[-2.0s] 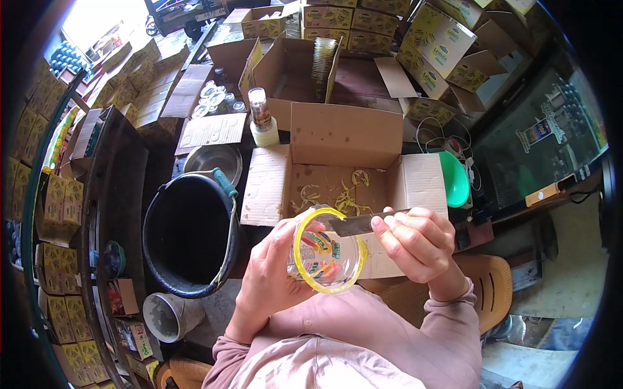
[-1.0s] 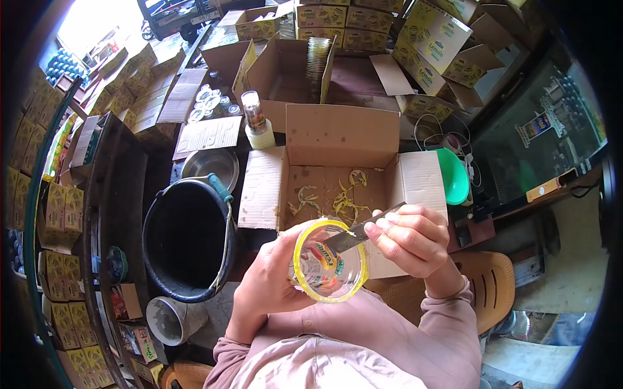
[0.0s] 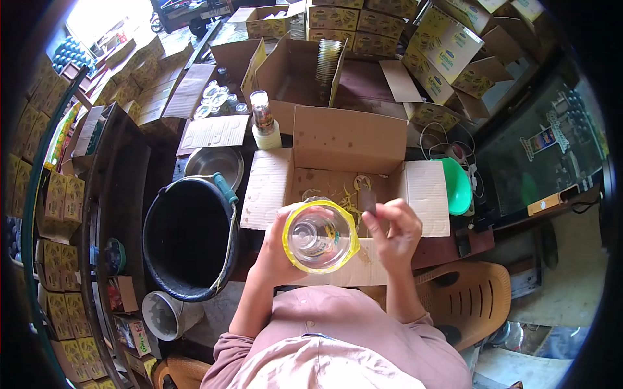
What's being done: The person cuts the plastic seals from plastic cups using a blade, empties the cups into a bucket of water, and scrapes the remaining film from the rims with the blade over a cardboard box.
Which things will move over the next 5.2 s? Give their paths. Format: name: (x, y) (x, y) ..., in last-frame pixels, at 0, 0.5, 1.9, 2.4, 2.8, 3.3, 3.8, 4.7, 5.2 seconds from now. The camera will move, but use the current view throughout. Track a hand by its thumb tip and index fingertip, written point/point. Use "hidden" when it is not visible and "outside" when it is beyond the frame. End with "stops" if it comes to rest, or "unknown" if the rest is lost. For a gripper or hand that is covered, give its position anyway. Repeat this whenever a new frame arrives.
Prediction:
clear plastic cup with yellow rim: (319, 236) (311, 237) (305, 237) (310, 240) (309, 237) (307, 239) (311, 244) (311, 240) (314, 234)
flat metal cutter blade: (367, 203) (361, 216) (350, 238) (355, 230) (366, 228) (348, 241) (352, 235) (345, 222) (354, 219)
left hand: (334, 260)/(313, 208) (328, 262)/(305, 212) (318, 256)/(297, 222) (320, 260)/(301, 224) (330, 263)/(308, 217) (322, 260)/(297, 216) (323, 267)/(304, 227) (319, 268)/(308, 222) (323, 267)/(309, 211)
right hand: (364, 215)/(370, 208) (352, 236)/(361, 227) (338, 247)/(347, 248) (344, 244)/(352, 241) (351, 244)/(362, 245) (339, 253)/(347, 250) (343, 249)/(350, 245) (344, 234)/(348, 230) (349, 230)/(356, 227)

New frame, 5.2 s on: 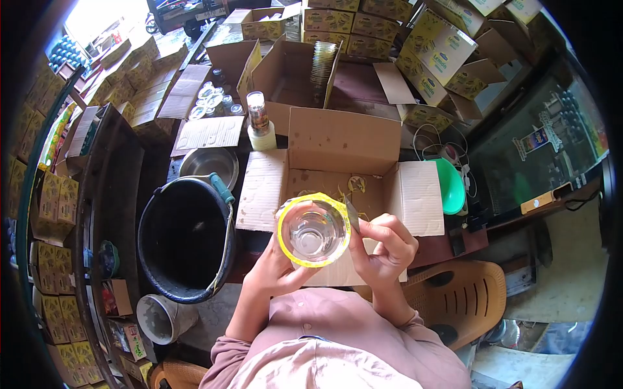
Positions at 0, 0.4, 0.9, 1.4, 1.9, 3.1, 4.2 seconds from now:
clear plastic cup with yellow rim: (313, 231) (315, 233) (313, 238) (314, 244) (314, 239) (317, 227) (323, 225)
flat metal cutter blade: (353, 216) (354, 219) (356, 227) (355, 231) (354, 222) (351, 205) (360, 202)
left hand: (323, 264)/(308, 209) (322, 264)/(309, 210) (319, 270)/(307, 214) (319, 276)/(309, 221) (323, 276)/(312, 214) (326, 258)/(315, 201) (335, 257)/(327, 199)
right hand: (348, 227)/(355, 223) (348, 231)/(355, 228) (348, 238)/(357, 236) (346, 245)/(355, 242) (345, 239)/(355, 234) (347, 222)/(353, 213) (354, 220)/(359, 214)

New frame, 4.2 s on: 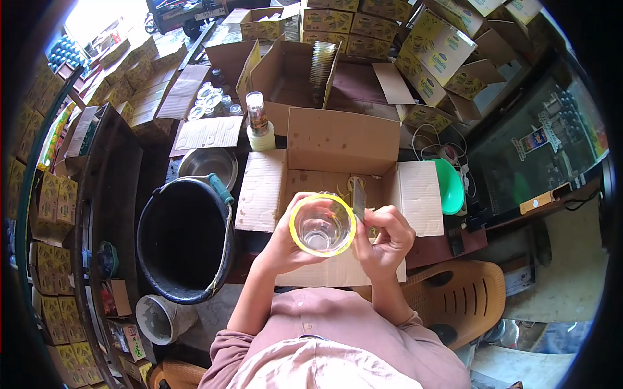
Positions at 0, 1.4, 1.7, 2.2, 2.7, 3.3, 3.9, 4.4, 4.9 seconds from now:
flat metal cutter blade: (359, 202) (355, 213) (354, 211) (352, 209) (348, 214) (350, 214) (344, 210) (343, 201) (344, 199)
left hand: (334, 257)/(327, 200) (331, 253)/(316, 208) (330, 256)/(317, 211) (329, 253)/(316, 202) (324, 253)/(314, 206) (320, 256)/(316, 206) (329, 259)/(324, 214) (322, 252)/(327, 209) (331, 253)/(323, 201)
right hand: (353, 220)/(359, 214) (349, 231)/(355, 224) (348, 231)/(354, 222) (346, 229)/(352, 221) (347, 230)/(350, 222) (347, 232)/(352, 225) (346, 228)/(349, 218) (346, 220)/(348, 210) (345, 217)/(348, 209)

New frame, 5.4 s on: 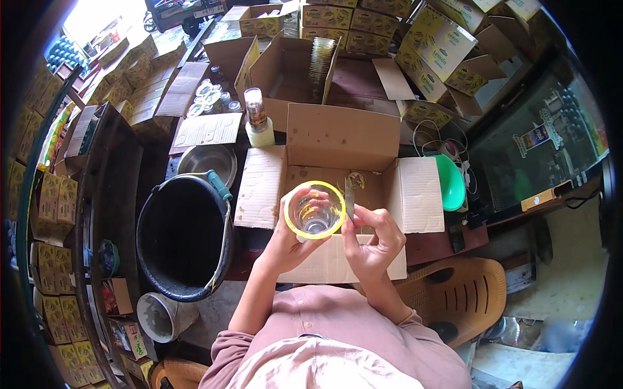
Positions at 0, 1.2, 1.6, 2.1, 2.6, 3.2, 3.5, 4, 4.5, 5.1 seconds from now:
clear plastic cup with yellow rim: (315, 210) (311, 217) (312, 219) (314, 220) (310, 220) (317, 224) (318, 224) (311, 215) (318, 224) (312, 207)
flat metal cutter blade: (349, 198) (351, 205) (346, 208) (353, 201) (345, 212) (350, 200) (349, 200) (345, 203) (350, 199) (341, 200)
left hand: (329, 235)/(310, 191) (331, 245)/(313, 197) (331, 245)/(315, 200) (331, 245)/(319, 202) (327, 245)/(313, 201) (334, 252)/(322, 208) (331, 253)/(323, 207) (334, 241)/(312, 198) (334, 250)/(319, 202) (316, 227)/(310, 188)
right hand: (345, 217)/(352, 206) (347, 221)/(354, 215) (345, 223)/(350, 216) (348, 220)/(354, 214) (340, 231)/(347, 227) (344, 221)/(351, 221) (345, 221)/(352, 211) (343, 222)/(349, 216) (347, 218)/(354, 216) (339, 218)/(345, 213)

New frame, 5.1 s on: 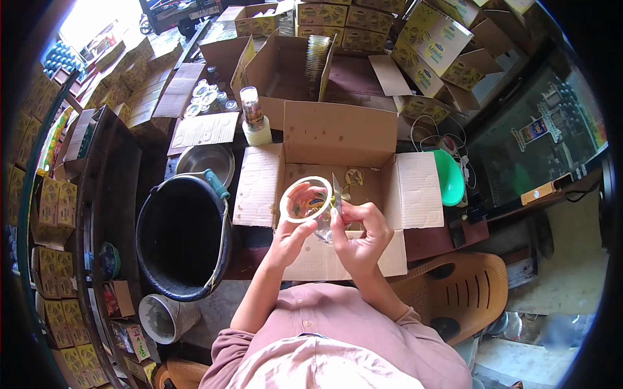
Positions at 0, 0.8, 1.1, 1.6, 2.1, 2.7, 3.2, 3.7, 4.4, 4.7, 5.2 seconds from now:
clear plastic cup with yellow rim: (309, 203) (313, 212) (306, 202) (308, 203) (312, 208) (298, 209) (305, 214) (311, 221) stops
flat metal cutter blade: (337, 195) (342, 190) (348, 188) (336, 194) (341, 185) (339, 197) (339, 208) (348, 193) (344, 208) (341, 209) (343, 217)
left hand: (313, 223)/(307, 184) (326, 234)/(309, 196) (309, 216)/(306, 183) (320, 222)/(306, 185) (323, 231)/(309, 191) (319, 236)/(299, 186) (329, 241)/(306, 192) (331, 247)/(316, 201) (328, 253)/(318, 204) stops
right hand: (336, 213)/(342, 208) (339, 209)/(345, 206) (343, 206)/(348, 204) (336, 213)/(340, 213) (340, 205)/(344, 203) (340, 213)/(343, 209) (336, 223)/(341, 218) (345, 213)/(350, 209) (340, 226)/(345, 222) (339, 225)/(345, 223) (339, 231)/(344, 228)

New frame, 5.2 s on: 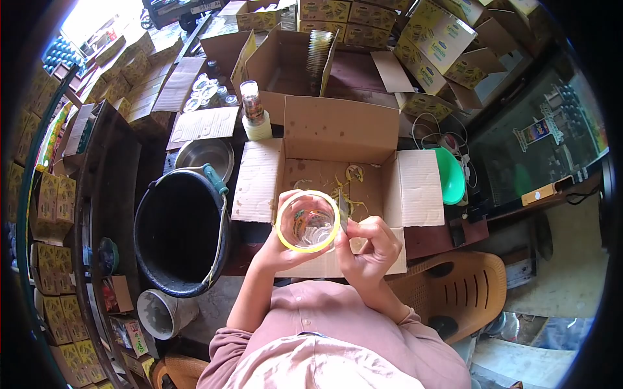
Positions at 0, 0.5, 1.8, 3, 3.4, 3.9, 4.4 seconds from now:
clear plastic cup with yellow rim: (309, 222) (311, 224) (305, 207) (315, 219) (310, 220) (312, 222) (315, 220)
flat metal cutter blade: (344, 214) (344, 200) (343, 200) (346, 200) (349, 206) (346, 218) (353, 199)
left hand: (328, 251)/(315, 199) (325, 253)/(314, 200) (321, 233)/(307, 185) (327, 248)/(317, 194) (328, 250)/(316, 196) (327, 252)/(315, 200) (329, 251)/(320, 198)
right hand: (339, 229)/(344, 226) (342, 219)/(348, 217) (336, 221)/(344, 220) (344, 218)/(349, 214) (346, 222)/(354, 223) (343, 226)/(350, 228) (347, 214)/(355, 214)

